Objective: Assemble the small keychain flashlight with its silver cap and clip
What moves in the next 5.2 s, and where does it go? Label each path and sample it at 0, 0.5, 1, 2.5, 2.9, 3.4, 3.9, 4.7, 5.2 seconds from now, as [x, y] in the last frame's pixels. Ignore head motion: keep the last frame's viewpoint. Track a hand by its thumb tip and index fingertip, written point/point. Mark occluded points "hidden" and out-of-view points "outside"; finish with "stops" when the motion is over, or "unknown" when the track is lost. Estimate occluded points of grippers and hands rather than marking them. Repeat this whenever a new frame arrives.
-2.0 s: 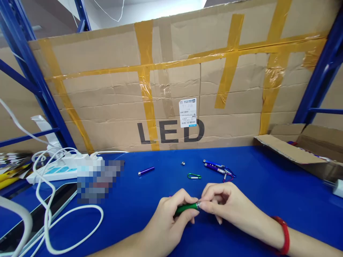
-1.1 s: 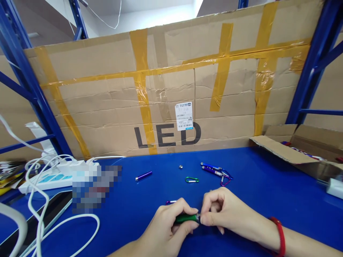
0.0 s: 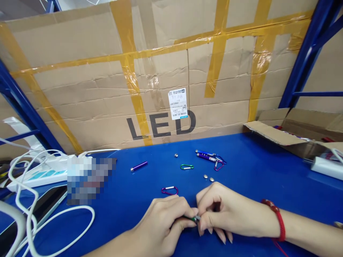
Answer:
green keychain flashlight: [188, 218] [186, 210] [181, 199] [179, 202] [180, 207] [185, 210] [185, 204] [187, 206] [187, 207]
silver cap with key ring: [197, 218] [194, 207] [190, 196] [192, 199] [193, 204] [193, 207] [193, 200] [195, 203] [196, 204]
left hand: [191, 217]/[193, 227] [191, 213]/[205, 202] [183, 198]/[193, 196] [190, 203]/[188, 208] [190, 209]/[185, 211] [188, 210]/[192, 214] [187, 205]/[192, 204] [185, 205]/[193, 212] [187, 207]/[195, 211]
right hand: [193, 226]/[198, 235] [187, 211]/[208, 238] [184, 199]/[197, 224] [190, 202]/[192, 202] [190, 207]/[199, 210] [191, 204]/[199, 214] [189, 200]/[194, 203] [192, 202]/[197, 209] [189, 210]/[200, 229]

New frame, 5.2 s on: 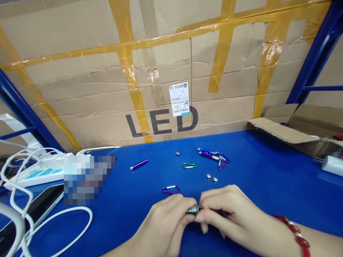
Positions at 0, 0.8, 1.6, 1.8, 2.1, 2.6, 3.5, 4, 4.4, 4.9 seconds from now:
green keychain flashlight: [191, 211] [190, 208] [181, 196] [183, 198] [187, 204] [189, 210] [191, 208] [186, 203] stops
silver cap with key ring: [200, 208] [198, 205] [193, 193] [195, 195] [198, 202] [199, 208] [197, 206] [192, 203] stops
left hand: [191, 210]/[199, 215] [192, 211]/[204, 213] [186, 198]/[194, 193] [186, 199]/[195, 195] [187, 204]/[196, 205] [189, 212]/[195, 213] [190, 211]/[198, 212] [184, 205]/[192, 209] [186, 205]/[194, 211] [185, 208]/[195, 210]
right hand: [193, 215]/[205, 234] [193, 207]/[203, 226] [200, 201]/[196, 191] [202, 195]/[195, 193] [207, 194]/[199, 203] [196, 207]/[201, 209] [192, 214]/[202, 215] [198, 205]/[192, 201] [199, 202]/[196, 202] [198, 204]/[195, 204]

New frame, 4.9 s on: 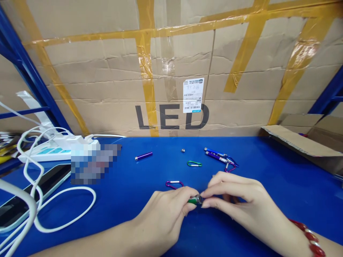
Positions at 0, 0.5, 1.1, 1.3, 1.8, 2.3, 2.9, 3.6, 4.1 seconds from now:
green keychain flashlight: [192, 201] [193, 206] [194, 207] [195, 210] [196, 212] [193, 210] [196, 212] [192, 210] [193, 210]
silver cap with key ring: [200, 201] [203, 205] [204, 206] [204, 209] stops
left hand: [190, 203]/[199, 207] [193, 206]/[198, 210] [193, 208]/[197, 215] [193, 209]/[197, 217] [195, 210]/[198, 221] [195, 211]/[202, 212] [206, 217]/[198, 217] [199, 214]/[202, 209] [199, 214]/[202, 209]
right hand: [205, 201]/[201, 201] [206, 202]/[207, 209] [205, 203]/[208, 211] [202, 206]/[207, 214] [199, 214]/[206, 214] [198, 215]/[206, 213] [202, 223]/[209, 212] [200, 219]/[205, 211] [201, 217]/[205, 208]

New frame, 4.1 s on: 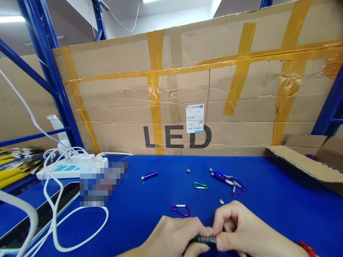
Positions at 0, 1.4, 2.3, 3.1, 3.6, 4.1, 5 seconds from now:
green keychain flashlight: [201, 239] [203, 238] [205, 238] [199, 223] [196, 217] [192, 213] [189, 176]
silver cap with key ring: [213, 240] [214, 238] [216, 240] [208, 224] [201, 217] [201, 212] [195, 176]
left hand: [207, 244]/[210, 239] [204, 240]/[211, 242] [204, 237]/[207, 256] [200, 224]/[214, 222] [196, 216]/[205, 229] [198, 208]/[205, 222] [190, 177]/[197, 180]
right hand: [209, 248]/[214, 239] [207, 242]/[214, 239] [208, 246]/[216, 244] [204, 227]/[211, 226] [211, 220]/[203, 218] [209, 214]/[202, 211] [202, 174]/[196, 177]

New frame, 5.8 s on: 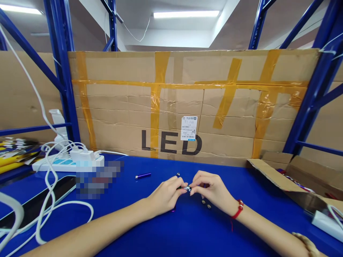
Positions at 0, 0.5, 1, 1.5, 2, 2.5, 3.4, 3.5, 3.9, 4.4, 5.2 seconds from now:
green keychain flashlight: [184, 188] [184, 193] [184, 198] [185, 202] [184, 196] [182, 186] [185, 196] [184, 196] [183, 198] [183, 197] [182, 196]
silver cap with key ring: [189, 189] [190, 195] [192, 198] [192, 201] [192, 196] [187, 185] [192, 197] [192, 197] [191, 198] [190, 196] [188, 194]
left hand: [184, 189]/[185, 193] [185, 195]/[189, 196] [189, 199]/[193, 203] [189, 203]/[189, 210] [188, 198]/[193, 197] [184, 189]/[189, 189] [187, 198]/[191, 201] [187, 199]/[190, 200] [188, 200]/[193, 201] [187, 199]/[187, 202] [188, 197]/[190, 199]
right hand: [189, 189]/[191, 192] [191, 195]/[193, 196] [190, 199]/[195, 203] [189, 200]/[199, 215] [192, 192]/[196, 207] [190, 194]/[190, 186] [193, 195]/[193, 197] [191, 196]/[192, 196] [189, 201]/[193, 201] [188, 197]/[193, 201] [188, 191]/[193, 204]

